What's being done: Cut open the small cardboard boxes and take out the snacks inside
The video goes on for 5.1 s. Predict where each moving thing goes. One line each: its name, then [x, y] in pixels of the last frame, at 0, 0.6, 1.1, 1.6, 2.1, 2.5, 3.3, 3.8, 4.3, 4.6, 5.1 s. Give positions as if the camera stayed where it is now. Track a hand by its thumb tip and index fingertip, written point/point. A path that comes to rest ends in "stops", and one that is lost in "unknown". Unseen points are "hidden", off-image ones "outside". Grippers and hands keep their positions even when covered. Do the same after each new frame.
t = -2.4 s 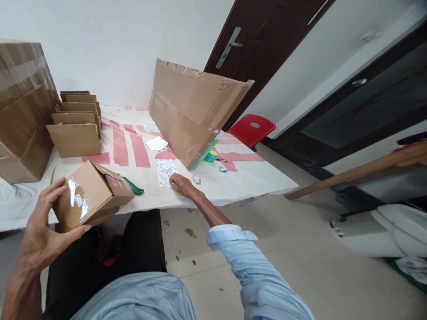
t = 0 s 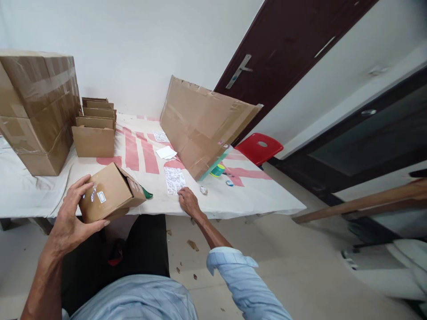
small cardboard box with white label: [111, 193] [112, 194] [110, 198] [103, 200] [100, 202] [98, 206] [100, 206] [102, 207] stops
green utility knife: [147, 193] [147, 193] [147, 193] [147, 193] [147, 193] [143, 191] [136, 188] [131, 184] [119, 184] [94, 192] [84, 191]
left hand: [107, 216]/[96, 185] [107, 219]/[97, 188] [113, 225]/[103, 191] [103, 224]/[98, 192] [78, 226]/[66, 194] [74, 226]/[61, 201] [74, 225]/[63, 207] [72, 222]/[65, 212] [78, 220]/[73, 201] stops
right hand: [181, 196]/[176, 197] [182, 197]/[178, 195] [122, 194]/[111, 194] [109, 194]/[106, 201] [126, 197]/[122, 190] [127, 206]/[123, 191] [139, 194]/[139, 193] [135, 185]/[132, 192] [122, 186]/[119, 186] [98, 191]/[98, 196] [86, 189]/[95, 191]

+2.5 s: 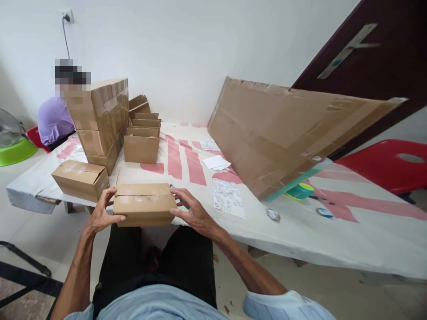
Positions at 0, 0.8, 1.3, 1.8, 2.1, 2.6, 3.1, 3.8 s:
small cardboard box with white label: [144, 204] [146, 204] [147, 205] [149, 205] [148, 207] [148, 207] [148, 203] [151, 199]
green utility knife: [186, 197] [178, 194] [176, 188] [166, 185] [144, 189] [135, 188] [192, 176] hidden
left hand: [124, 216]/[115, 193] [126, 215]/[116, 199] [124, 212]/[117, 203] [128, 211]/[124, 195] [129, 212]/[124, 195] [129, 212]/[125, 194] [127, 208]/[123, 189] [131, 209]/[125, 177]
right hand: [172, 209]/[169, 193] [182, 200]/[182, 199] [181, 189]/[176, 197] [170, 188]/[166, 188] [148, 189]/[147, 194] [137, 186]/[144, 189] [194, 171]/[197, 176] [170, 186]/[165, 185]

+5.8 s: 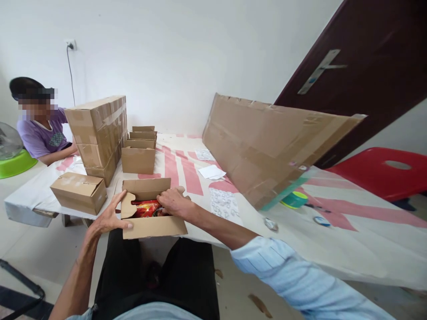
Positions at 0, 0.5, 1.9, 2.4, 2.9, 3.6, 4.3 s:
red snack packet: [148, 208] [148, 209] [143, 160] [143, 164] [144, 148] [152, 124] [131, 152]
left hand: [131, 224]/[127, 190] [133, 212]/[129, 192] [132, 158]/[124, 160] [134, 162]/[125, 165] [133, 147]/[126, 149] [133, 131]/[124, 121] [125, 159]/[120, 153]
right hand: [163, 209]/[163, 205] [158, 200]/[160, 203] [162, 155]/[161, 164] unknown

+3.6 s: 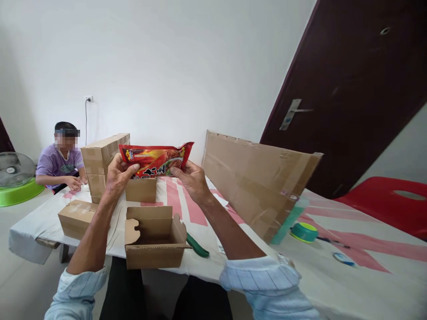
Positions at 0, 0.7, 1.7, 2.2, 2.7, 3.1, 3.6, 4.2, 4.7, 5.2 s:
small cardboard box with white label: [155, 242] [157, 237] [164, 230] [155, 205] [144, 200] [145, 192] [148, 182] stops
small taped cardboard box: [79, 220] [79, 220] [79, 220] [79, 220] [79, 220] [79, 220] [79, 220] [79, 220] [90, 220] [91, 218]
green utility knife: [196, 245] [196, 245] [196, 245] [196, 245] [196, 245] [192, 236] stops
red snack packet: [155, 161] [137, 181] [147, 196] hidden hidden hidden hidden hidden hidden hidden
open empty cardboard box: [141, 188] [141, 188] [141, 188] [141, 188] [157, 173] [158, 170] [155, 167] [148, 169] stops
left hand: [140, 167]/[133, 158] [132, 187]/[127, 181] [143, 198]/[139, 195] [125, 210]/[123, 212] [149, 212]/[146, 218] [150, 201]/[147, 207] [153, 190]/[150, 193] [163, 209]/[161, 201] [95, 205]/[90, 199] [86, 208]/[76, 208]
right hand: [170, 168]/[168, 163] [169, 215]/[168, 217] [176, 211]/[170, 214] [171, 196]/[172, 199] [176, 193]/[174, 195] [194, 242]/[192, 236] [195, 241]/[192, 236] [194, 242]/[193, 240] stops

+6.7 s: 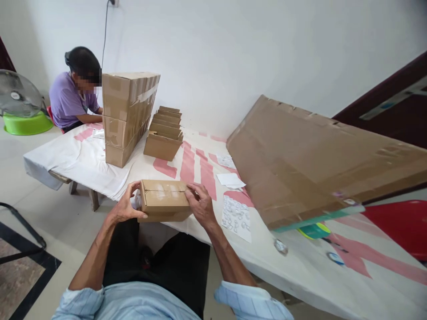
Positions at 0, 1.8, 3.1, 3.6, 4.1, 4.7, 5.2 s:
small taped cardboard box: [165, 200] hidden [164, 189] [171, 195] [172, 195] [173, 196] [168, 197]
right hand: [186, 190]/[184, 186] [151, 178]/[148, 181] [248, 219]/[243, 218] [244, 225]/[239, 226] [242, 227]/[239, 228] [245, 229]/[243, 228] [251, 227]/[250, 230]

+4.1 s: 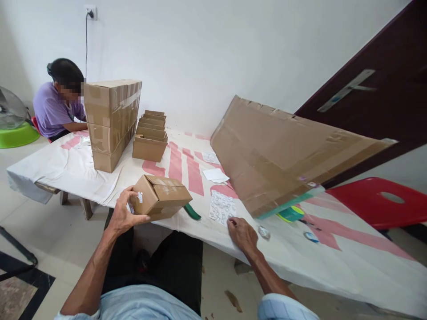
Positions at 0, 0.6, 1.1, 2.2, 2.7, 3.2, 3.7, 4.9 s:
small taped cardboard box: [160, 196] [160, 197] [157, 198] [153, 198] [149, 193] stops
green utility knife: [191, 212] [191, 212] [191, 212] [189, 205] [186, 197] stops
small white sticker label: hidden hidden hidden hidden [216, 204] [199, 210] [190, 219] [246, 217]
left hand: [147, 217]/[138, 197] [149, 217]/[141, 195] [136, 217]/[130, 191] [136, 204]/[130, 189] [136, 197]/[129, 183] [169, 211]/[169, 206] [189, 215]/[186, 215] [250, 215]/[240, 220]
right hand: [229, 221]/[227, 222] [232, 222]/[230, 221] [236, 220]/[236, 223] [190, 206]/[192, 207] [221, 203]/[216, 207] [205, 211]/[198, 212] [192, 225]/[191, 224] [255, 218]/[247, 218]

